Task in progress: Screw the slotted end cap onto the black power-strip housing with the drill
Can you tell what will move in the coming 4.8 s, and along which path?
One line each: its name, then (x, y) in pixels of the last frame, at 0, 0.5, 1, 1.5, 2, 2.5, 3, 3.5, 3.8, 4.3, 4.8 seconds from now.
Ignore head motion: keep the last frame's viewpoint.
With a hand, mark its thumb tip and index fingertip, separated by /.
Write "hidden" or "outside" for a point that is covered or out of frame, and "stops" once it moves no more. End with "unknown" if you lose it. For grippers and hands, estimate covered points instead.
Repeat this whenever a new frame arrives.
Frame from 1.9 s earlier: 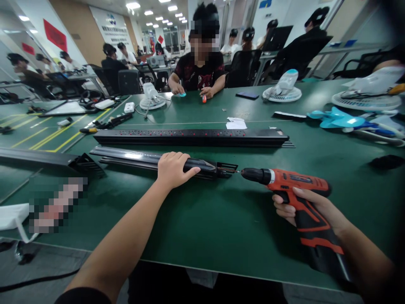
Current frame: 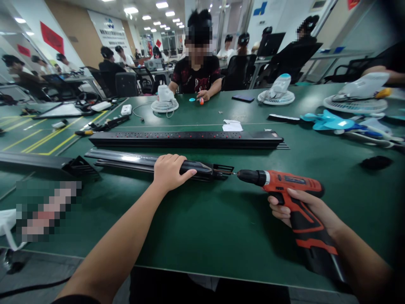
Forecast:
right hand: (289, 191)/(276, 199) (289, 190)/(276, 199) (288, 189)/(277, 197) (288, 188)/(276, 196) (288, 188)/(276, 191) (288, 189)/(276, 195) (290, 189)/(275, 198) stops

